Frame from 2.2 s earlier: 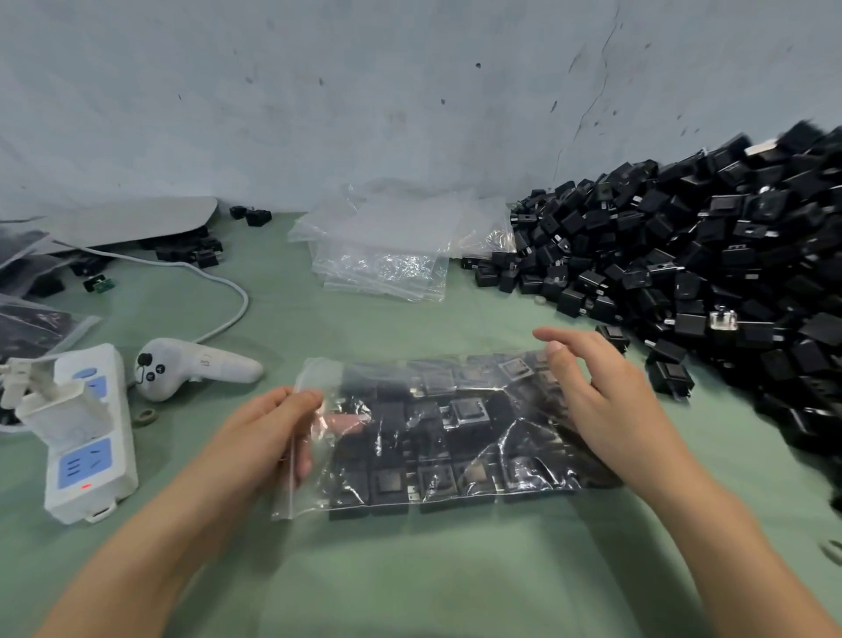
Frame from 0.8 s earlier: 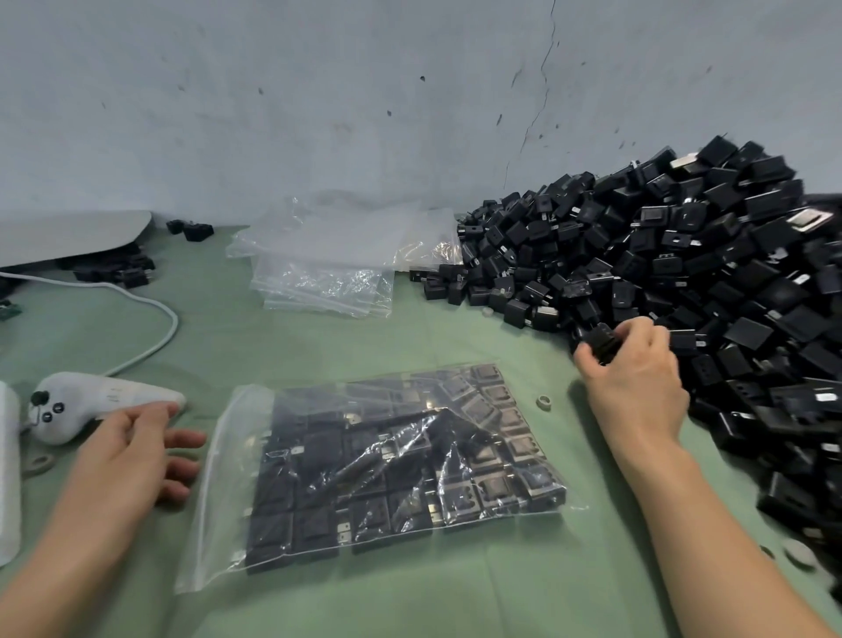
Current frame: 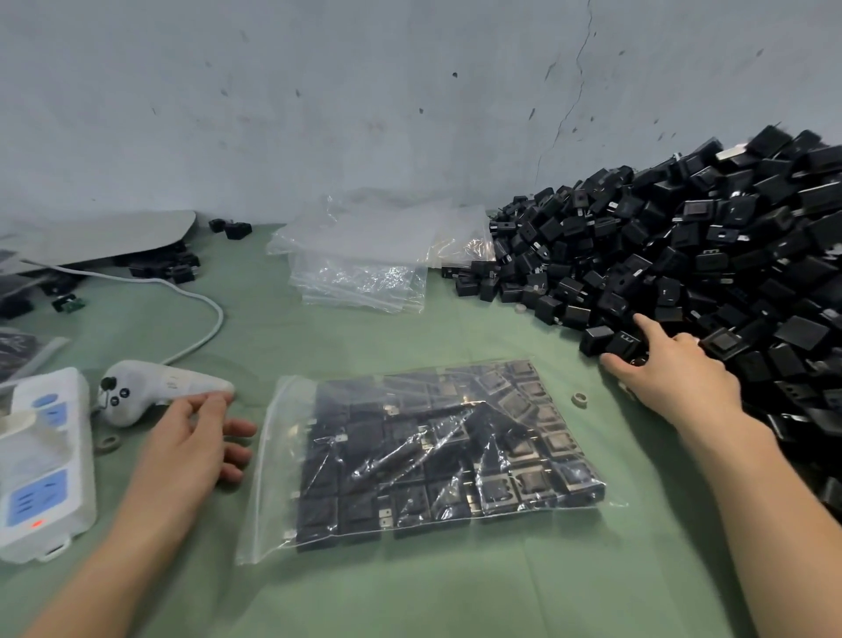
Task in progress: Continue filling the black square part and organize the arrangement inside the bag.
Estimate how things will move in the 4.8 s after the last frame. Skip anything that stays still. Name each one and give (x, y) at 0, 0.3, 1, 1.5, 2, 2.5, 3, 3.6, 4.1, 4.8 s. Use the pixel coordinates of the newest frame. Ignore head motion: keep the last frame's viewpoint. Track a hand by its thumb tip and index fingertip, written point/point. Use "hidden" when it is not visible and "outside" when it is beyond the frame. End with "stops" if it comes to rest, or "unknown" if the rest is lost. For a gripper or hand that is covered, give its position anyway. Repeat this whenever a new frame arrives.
clear zip bag filled with black parts: (432, 454) (432, 454) (432, 454) (417, 452) (402, 459) (401, 460) (409, 467) (409, 467) (400, 461) (398, 466)
handful of black square parts: (634, 353) (628, 339) (392, 434) (545, 400) (526, 404) (523, 407) (406, 403) (451, 397) (470, 399) (464, 401)
black square part: hidden hidden (328, 384) (266, 457) (306, 484) hidden hidden hidden hidden hidden
black square part: hidden hidden (389, 373) (512, 374) (492, 379) (486, 383) (384, 375) (230, 475) hidden hidden
left hand: (218, 395)/(234, 392) (214, 392)/(231, 390) (324, 376)/(319, 354) (273, 468)/(279, 461) (294, 478)/(297, 484) (272, 451)/(282, 468) (249, 384)/(276, 380) (224, 441)/(243, 458) (280, 452)/(295, 454) (284, 461)/(279, 468)
right hand: (606, 353)/(642, 314) (620, 347)/(636, 323) (359, 408)/(341, 362) (530, 338)/(515, 324) (508, 344)/(496, 333) (503, 347)/(491, 336) (366, 409)/(362, 357) (417, 378)/(421, 334) (456, 356)/(456, 327) (451, 359)/(445, 332)

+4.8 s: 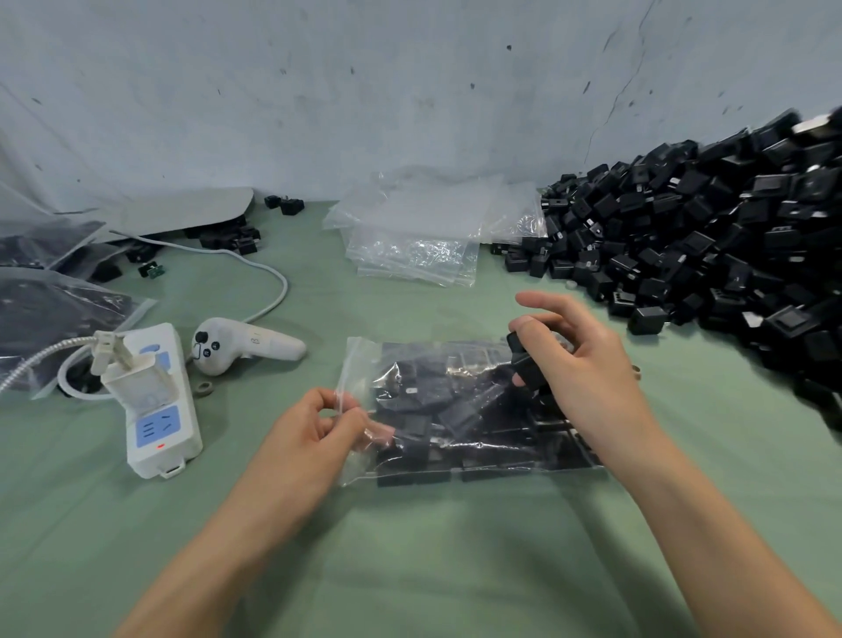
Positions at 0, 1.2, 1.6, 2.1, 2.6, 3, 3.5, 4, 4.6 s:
handful of black square parts: (530, 360) (430, 398) (494, 359) (558, 326) (526, 376) (528, 396) (525, 405) (546, 377) (560, 390)
black square part: hidden (397, 358) (304, 372) (391, 425) (421, 432) hidden hidden hidden hidden
left hand: (363, 408)/(358, 414) (393, 354)/(411, 361) (309, 375)/(300, 367) (355, 406)/(384, 402) (377, 421)/(388, 420) (368, 411)/(386, 421) (391, 420)/(393, 419) (375, 419)/(380, 436) (364, 411)/(387, 429)
right hand: (519, 321)/(514, 297) (403, 335)/(370, 326) (469, 285)/(442, 287) (520, 310)/(513, 322) (478, 375)/(465, 372) (497, 393)/(466, 380) (498, 422)/(469, 380) (514, 392)/(489, 399) (529, 397)/(499, 395)

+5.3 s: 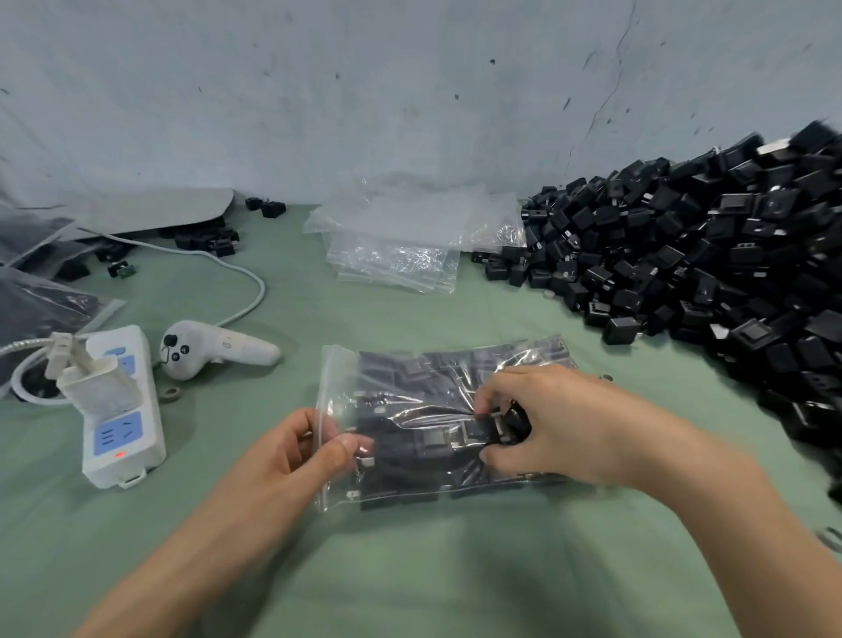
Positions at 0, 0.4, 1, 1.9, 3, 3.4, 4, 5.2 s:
handful of black square parts: (516, 421) (510, 417) (464, 441) (489, 423) (547, 331) (556, 341) (555, 344) (397, 332)
black square part: hidden hidden hidden hidden (334, 446) (358, 450) (390, 444) hidden
left hand: (350, 444)/(346, 454) (360, 432)/(355, 439) (359, 436)/(360, 443) (362, 440)/(361, 456) (327, 445)/(337, 438) (349, 439)/(360, 435) (355, 417)/(375, 428) (323, 348)/(333, 335)
right hand: (478, 454)/(479, 417) (453, 443)/(446, 402) (429, 454)/(429, 409) (443, 443)/(429, 416) (547, 295)/(529, 283) (548, 305)/(537, 290) (545, 306)/(533, 291) (387, 359)/(381, 290)

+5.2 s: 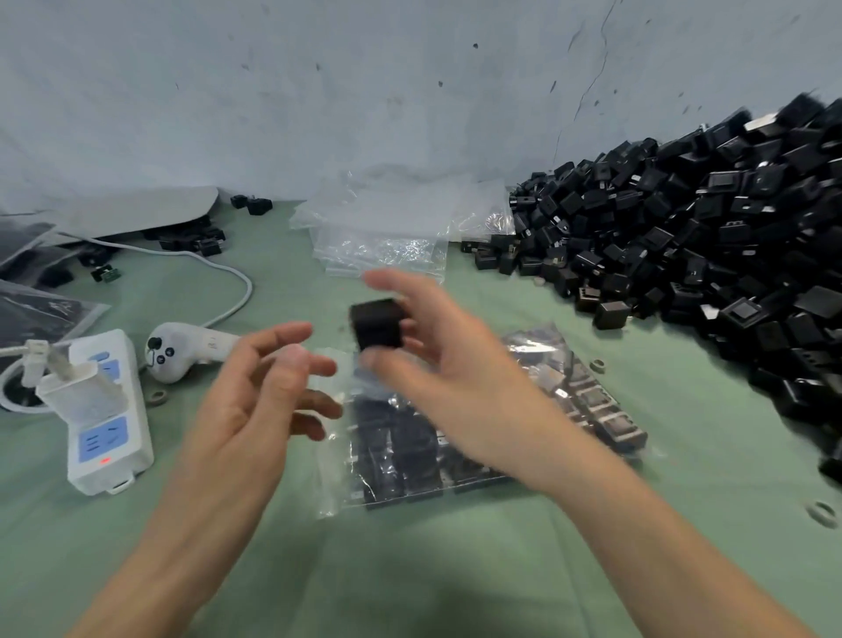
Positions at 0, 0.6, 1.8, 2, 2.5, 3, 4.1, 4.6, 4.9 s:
handful of black square parts: (378, 325) (302, 435) hidden hidden hidden hidden hidden hidden hidden
left hand: (301, 345)/(312, 331) (296, 412)/(298, 427) (342, 411)/(347, 424) (335, 401)/(337, 423) (325, 401)/(341, 409) (327, 411)/(306, 436) (315, 342)/(314, 378) (326, 341)/(321, 374) (329, 339)/(322, 370)
right hand: (368, 353)/(358, 283) (534, 281)/(530, 237) (593, 313)/(583, 282) (592, 313)/(582, 282) (582, 319)/(571, 286) (520, 323)/(500, 310) (417, 344)/(398, 340) stops

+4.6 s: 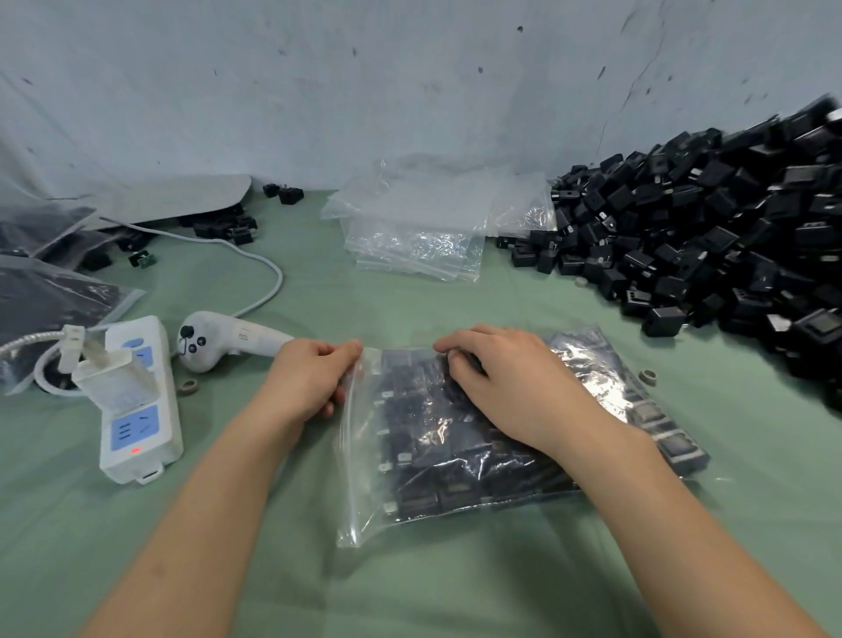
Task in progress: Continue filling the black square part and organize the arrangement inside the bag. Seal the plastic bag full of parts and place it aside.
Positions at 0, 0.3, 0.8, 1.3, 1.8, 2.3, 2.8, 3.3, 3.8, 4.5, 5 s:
clear zip bag filled with black parts: (503, 429) (505, 429) (505, 429) (502, 429) (504, 429) (510, 427) (513, 425) stops
left hand: (357, 337)/(352, 372) (361, 335)/(353, 368) (361, 336)/(356, 368) (357, 344)/(350, 383) (360, 358)/(355, 392) (361, 361)/(352, 393) (357, 380)/(345, 412) (363, 388)/(350, 424) (366, 408)/(350, 448) (360, 400)/(354, 441) (364, 417)/(358, 458)
right hand: (455, 347)/(434, 344) (455, 346)/(434, 343) (454, 349)/(433, 343) (455, 348)/(434, 346) (456, 348)/(435, 346) (439, 335)/(416, 325) (332, 347)/(356, 371) (339, 341)/(351, 355) (345, 339)/(354, 356) stops

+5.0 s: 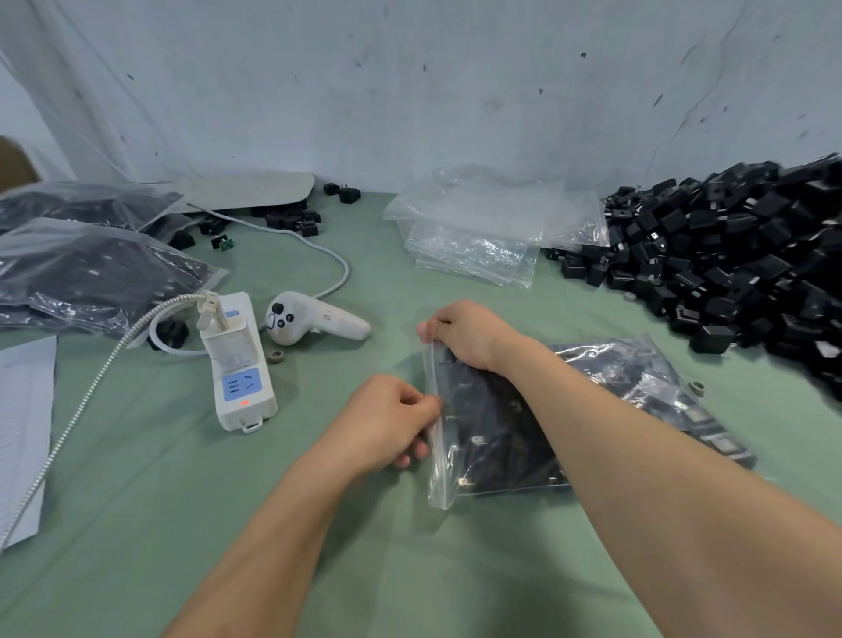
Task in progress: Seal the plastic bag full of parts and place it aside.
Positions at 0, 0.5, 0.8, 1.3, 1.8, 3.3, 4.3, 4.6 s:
left hand: (437, 396)/(432, 431) (444, 395)/(437, 428) (438, 396)/(435, 428) (441, 396)/(438, 424) (438, 394)/(435, 427) (450, 454)/(432, 492) (448, 495)/(437, 528) (445, 459)/(440, 495)
right hand: (417, 327)/(422, 344) (419, 327)/(424, 344) (418, 327)/(425, 342) (418, 324)/(426, 340) (418, 326)/(425, 341) (433, 327)/(430, 342) (428, 304)/(432, 315) (435, 462)/(448, 436)

